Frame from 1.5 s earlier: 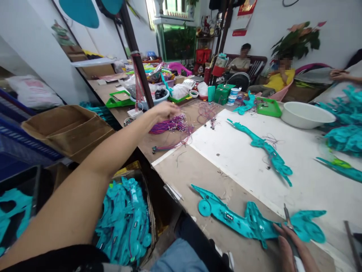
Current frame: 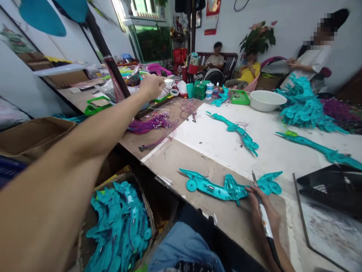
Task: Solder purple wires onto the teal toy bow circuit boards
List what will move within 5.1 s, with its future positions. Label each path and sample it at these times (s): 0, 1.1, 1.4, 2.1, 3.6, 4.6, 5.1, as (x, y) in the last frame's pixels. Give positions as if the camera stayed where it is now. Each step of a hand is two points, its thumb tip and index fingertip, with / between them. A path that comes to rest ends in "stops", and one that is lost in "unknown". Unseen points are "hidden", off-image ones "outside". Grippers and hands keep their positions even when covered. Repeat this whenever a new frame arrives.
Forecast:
white soldering iron: (263, 212) (292, 189) (279, 187) (255, 209) (261, 250) (251, 249) (242, 209)
thin purple wire lead: (163, 102) (201, 115) (234, 146) (222, 184) stops
left hand: (157, 68)/(160, 74) (212, 80)/(214, 90) (232, 133)/(231, 137) (210, 185)/(212, 188) (212, 189)/(212, 191) stops
right hand: (251, 195)/(253, 187) (254, 169)/(280, 157) (245, 174)/(255, 162) (238, 189)/(241, 183) (238, 220)/(235, 211) (233, 222)/(228, 212) (228, 195)/(229, 184)

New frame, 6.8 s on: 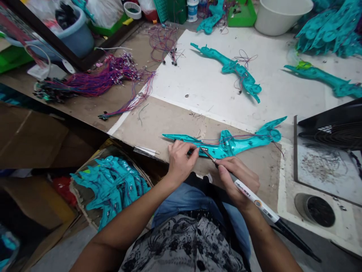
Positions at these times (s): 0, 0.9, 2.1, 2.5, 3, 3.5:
white soldering iron: (246, 190) (257, 193) (260, 168) (225, 174) (209, 170) (209, 172)
teal toy bow half: (227, 147) (228, 147) (227, 151) (228, 150) (227, 151) (232, 153)
thin purple wire lead: (210, 141) (211, 141) (219, 144) (191, 147) (185, 147) (190, 152)
left hand: (197, 149)/(197, 152) (197, 149)/(197, 152) (200, 161)/(205, 141) (168, 148)/(171, 143) (175, 147)/(177, 145) (189, 156)/(186, 151)
right hand: (220, 167)/(215, 164) (229, 167)/(225, 162) (245, 153)/(249, 142) (212, 160)/(209, 152) (196, 157)/(192, 148) (193, 158)/(194, 152)

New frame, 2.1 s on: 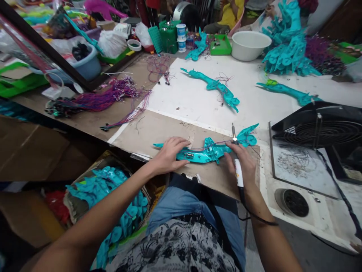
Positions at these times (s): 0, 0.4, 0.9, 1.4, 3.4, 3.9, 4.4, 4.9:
white soldering iron: (238, 165) (208, 171) (194, 168) (192, 169) hidden hidden (258, 180) (253, 172)
teal toy bow half: (211, 153) (210, 151) (208, 151) (210, 151) (192, 152) (72, 224) hidden hidden
thin purple wire lead: (204, 147) (180, 150) (174, 150) (177, 153) (193, 145) hidden hidden hidden
left hand: (188, 162)/(192, 145) (160, 152)/(163, 149) (166, 151)/(168, 149) (176, 156)/(174, 153) (183, 173)/(176, 158) (92, 227)/(80, 233) (81, 199)/(73, 198) (241, 100)/(227, 92)
right hand: (226, 153)/(227, 144) (198, 161)/(193, 153) (183, 158)/(179, 150) (180, 158)/(179, 151) unknown

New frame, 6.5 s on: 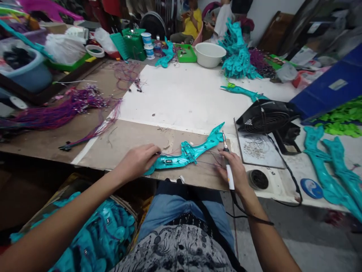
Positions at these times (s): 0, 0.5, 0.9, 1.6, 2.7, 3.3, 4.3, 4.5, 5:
white soldering iron: (228, 168) (249, 168) (221, 162) (196, 123) (173, 170) (174, 172) (216, 177) (212, 185) (210, 191)
thin red and purple wire lead: (210, 158) (220, 160) (205, 159) (164, 137) (162, 129) (169, 127) (170, 133) (173, 131) (175, 133)
left hand: (159, 155)/(160, 155) (157, 159)/(158, 153) (149, 161)/(157, 145) (147, 157)/(148, 151) (159, 159)/(162, 153) (159, 158)/(160, 158) (140, 156)/(141, 148) (165, 162)/(170, 158) (169, 161)/(168, 161)
right hand: (217, 164)/(218, 153) (233, 158)/(235, 150) (215, 156)/(211, 150) (187, 125)/(183, 110) (160, 162)/(159, 158) (162, 162)/(160, 158) (200, 165)/(196, 161) (195, 171)/(190, 169) (192, 178)/(187, 177)

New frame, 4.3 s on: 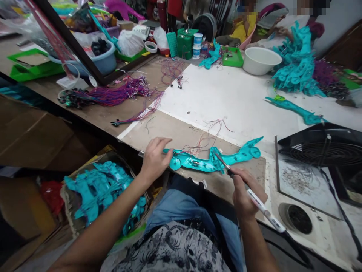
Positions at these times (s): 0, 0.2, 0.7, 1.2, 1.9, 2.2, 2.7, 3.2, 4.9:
white soldering iron: (253, 196) (245, 203) (240, 208) (240, 210) (245, 215) (231, 207) (229, 204) (246, 205) (225, 147)
left hand: (173, 148)/(174, 141) (195, 161)/(199, 158) (197, 161)/(194, 160) (197, 161)/(195, 161) (194, 163)/(197, 162) (192, 161)/(192, 163) (191, 160)/(191, 163) (185, 145)/(185, 147) unknown
right hand: (234, 176)/(230, 171) (225, 181)/(221, 177) (220, 186)/(215, 183) (220, 187)/(215, 183) (223, 191)/(218, 187) (212, 187)/(208, 182) (210, 184)/(205, 180) (225, 180)/(221, 175) (247, 139)/(246, 131)

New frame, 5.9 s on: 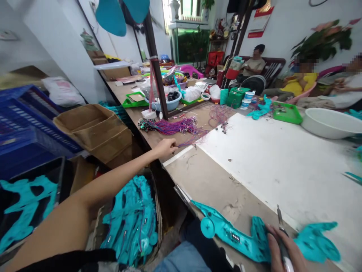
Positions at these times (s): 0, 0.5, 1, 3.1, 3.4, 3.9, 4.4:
white soldering iron: (286, 253) (288, 267) (288, 271) outside outside (285, 270) (285, 267)
small bunch of purple wires: (186, 143) (189, 151) (189, 151) hidden (195, 152) (203, 144) (203, 152)
right hand: (271, 239)/(276, 226) (268, 239)/(273, 227) (268, 241)/(272, 228) (267, 241)/(269, 230) stops

